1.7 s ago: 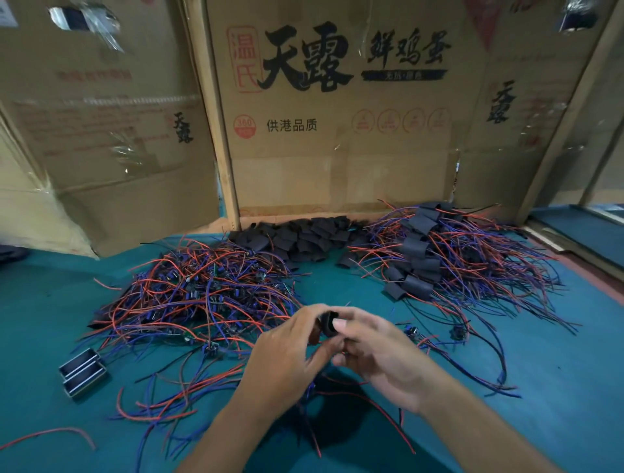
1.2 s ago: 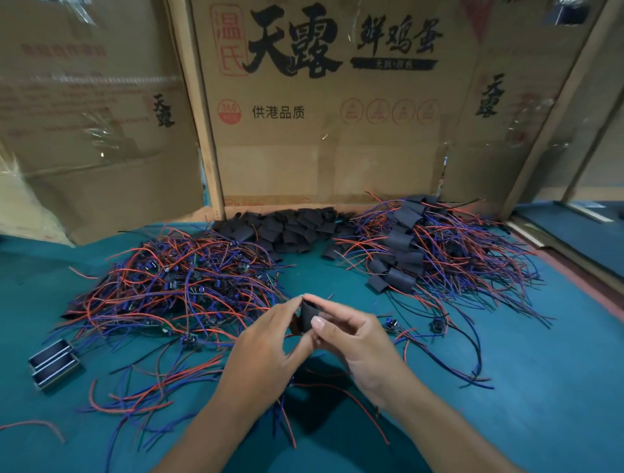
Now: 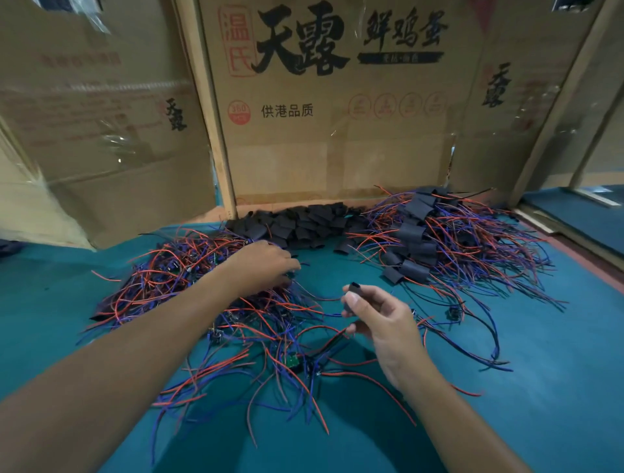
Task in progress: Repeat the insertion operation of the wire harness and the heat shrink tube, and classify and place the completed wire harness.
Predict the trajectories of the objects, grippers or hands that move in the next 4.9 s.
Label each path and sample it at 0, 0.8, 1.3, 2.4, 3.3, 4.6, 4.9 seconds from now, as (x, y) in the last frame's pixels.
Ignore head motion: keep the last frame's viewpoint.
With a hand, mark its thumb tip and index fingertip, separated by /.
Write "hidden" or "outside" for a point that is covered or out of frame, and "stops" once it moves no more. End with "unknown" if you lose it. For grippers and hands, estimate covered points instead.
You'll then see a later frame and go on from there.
black heat shrink tube: (355, 291) (381, 289) (370, 296) (365, 294) (436, 276) (390, 285) (392, 283)
circuit board with red and blue wires: (290, 275) (264, 264) (262, 290) (298, 300) (356, 306) (397, 372) (397, 372)
left hand: (291, 279)/(300, 264) (263, 264)/(267, 257) (260, 281)/(269, 272) (289, 296)/(298, 282) (321, 274)/(317, 280) (245, 255)/(241, 259) (268, 257)/(263, 257)
right hand: (349, 297)/(342, 293) (377, 286)/(370, 285) (366, 290)/(358, 289) (366, 294)/(354, 286) (441, 264)/(436, 267) (385, 284)/(384, 283) (387, 286)/(386, 285)

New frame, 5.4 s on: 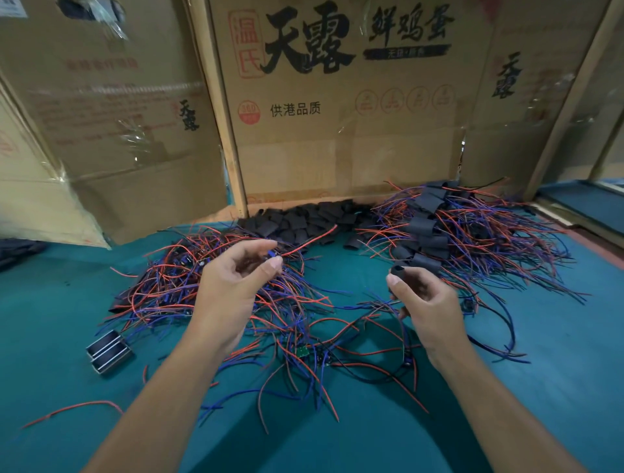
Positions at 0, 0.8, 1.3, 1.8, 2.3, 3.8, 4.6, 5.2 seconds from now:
black heat shrink tube: (399, 274) (405, 272) (401, 275) (409, 276) (383, 286) (375, 289) (342, 317) (359, 310)
circuit board with red and blue wires: (272, 257) (316, 294) (360, 329) (358, 325) (313, 277) (303, 322) (301, 328) (319, 306)
left hand: (279, 263)/(277, 246) (325, 303)/(316, 290) (291, 304)/(287, 310) (359, 320)/(344, 312) (319, 281)/(326, 268) (314, 317)/(307, 331) (313, 340)/(327, 311) (320, 312)/(320, 306)
right hand: (390, 277)/(391, 276) (395, 276)/(401, 270) (391, 277)/(397, 275) (399, 277)/(404, 273) (385, 286)/(362, 281) (369, 304)/(367, 276) (338, 330)/(331, 306) (346, 321)/(345, 301)

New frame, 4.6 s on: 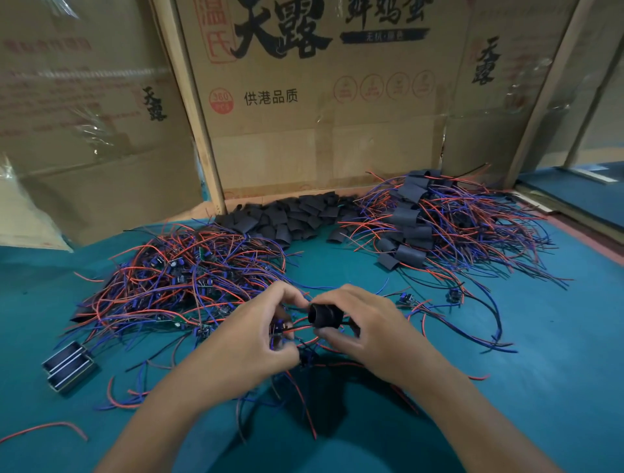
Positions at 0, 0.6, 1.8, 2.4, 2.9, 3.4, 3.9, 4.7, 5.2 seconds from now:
black heat shrink tube: (325, 315) (341, 307) (333, 309) (329, 312) (332, 313) (343, 305) (371, 250) (407, 178) (407, 178)
black heat shrink tube: hidden hidden hidden hidden hidden hidden hidden (294, 270) (313, 313)
circuit board with red and blue wires: (280, 329) (298, 304) (312, 304) (315, 309) (325, 311) (339, 304) hidden hidden hidden
left hand: (293, 341)/(307, 310) (299, 311)/(300, 305) (308, 312)/(312, 303) (305, 308)/(307, 309) (305, 315)/(320, 317) (292, 302)/(292, 311) (247, 285)/(236, 301) (289, 300)/(264, 265) (306, 315)/(305, 304)
right hand: (320, 329)/(313, 303) (328, 319)/(327, 297) (322, 321)/(318, 297) (312, 323)/(314, 304) (318, 319)/(315, 305) (333, 309)/(331, 302) (365, 182)/(377, 173) (305, 250)/(292, 257) (310, 328)/(305, 297)

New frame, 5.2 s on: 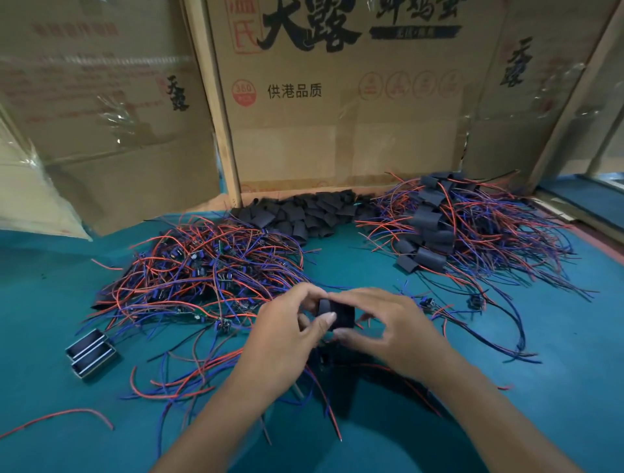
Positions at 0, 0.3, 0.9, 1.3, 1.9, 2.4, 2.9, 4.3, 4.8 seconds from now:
black heat shrink tube: (337, 314) (342, 314) (349, 307) (354, 301) (359, 294) (342, 303) (335, 304) (327, 320) (354, 286)
circuit board with red and blue wires: (223, 327) (223, 327) (221, 320) (231, 284) (230, 242) (212, 244) (217, 243) (213, 249) (286, 260)
left hand: (330, 315)/(330, 305) (317, 301)/(312, 301) (226, 324)/(225, 310) (245, 287)/(242, 287) (231, 237)/(230, 231) (237, 243)/(213, 225) (240, 241)/(217, 226) (240, 245)/(218, 232) (273, 255)/(288, 244)
right hand: (335, 329)/(329, 297) (338, 332)/(333, 301) (342, 323)/(342, 299) (346, 315)/(346, 294) (349, 309)/(353, 288) (336, 319)/(333, 296) (334, 320)/(326, 288) (319, 337)/(316, 306) (345, 298)/(350, 279)

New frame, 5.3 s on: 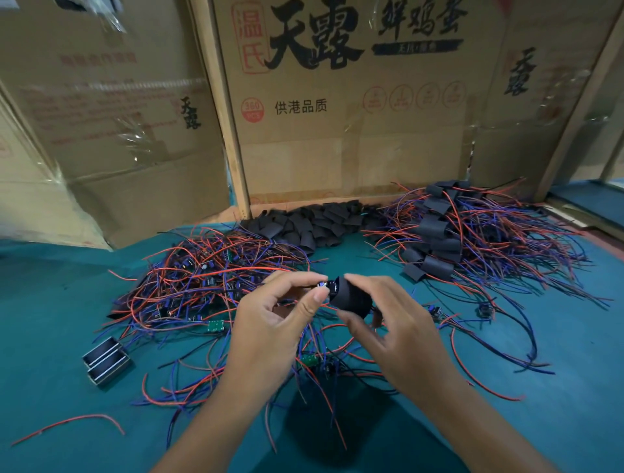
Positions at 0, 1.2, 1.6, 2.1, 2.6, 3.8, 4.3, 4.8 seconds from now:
black heat shrink tube: (351, 296) (351, 304) (356, 308) (434, 182) (440, 189) stops
black heat shrink tube: hidden hidden hidden hidden hidden (338, 307) (360, 298) (372, 295)
circuit board with red and blue wires: (329, 287) (340, 304) (350, 307) (434, 182) (440, 189) stops
circuit board with red and blue wires: (215, 326) (215, 326) (215, 326) (215, 326) (215, 326) (215, 326) (217, 327) (223, 249)
left hand: (324, 291)/(327, 283) (331, 306)/(346, 296) (334, 301)/(348, 304) (310, 304)/(304, 328) (303, 303)/(293, 321) (327, 314)/(317, 292) (222, 327)/(225, 312) (217, 268)/(220, 247)
right hand: (344, 307)/(349, 277) (350, 308)/(343, 287) (347, 311)/(342, 298) (425, 185)/(441, 164) (327, 231)/(339, 234) (334, 309)/(338, 296) (348, 300)/(356, 291) (351, 302)/(367, 286)

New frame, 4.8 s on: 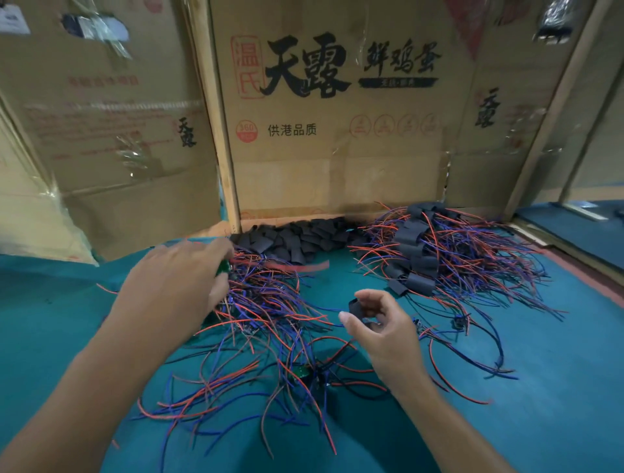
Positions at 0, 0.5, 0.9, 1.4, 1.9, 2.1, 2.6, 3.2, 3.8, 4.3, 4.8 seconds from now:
black heat shrink tube: (360, 309) (378, 309) (364, 313) (327, 359) (363, 312) (355, 318) (347, 315) (355, 317) (341, 332) (333, 340) (332, 337)
circuit board with red and blue wires: (223, 266) (292, 272) (264, 283) (308, 296) (237, 288) (235, 283) (214, 285) (221, 286) (218, 288) (212, 289) (210, 287)
left hand: (217, 284)/(221, 265) (292, 278)/(294, 273) (264, 282)/(267, 287) (306, 294)/(321, 286) (252, 281)/(256, 273) (250, 277)/(256, 269) (230, 271)/(234, 270) (237, 274)/(243, 277) (236, 273)/(241, 282) (231, 274)/(235, 286) (228, 273)/(232, 286)
right hand: (340, 315)/(354, 300) (352, 309)/(362, 297) (363, 309)/(350, 302) (324, 340)/(310, 345) (351, 325)/(353, 302) (348, 331)/(345, 303) (353, 320)/(341, 309) (348, 328)/(338, 298) (341, 344)/(326, 319) (332, 352)/(319, 325) (330, 347)/(317, 323)

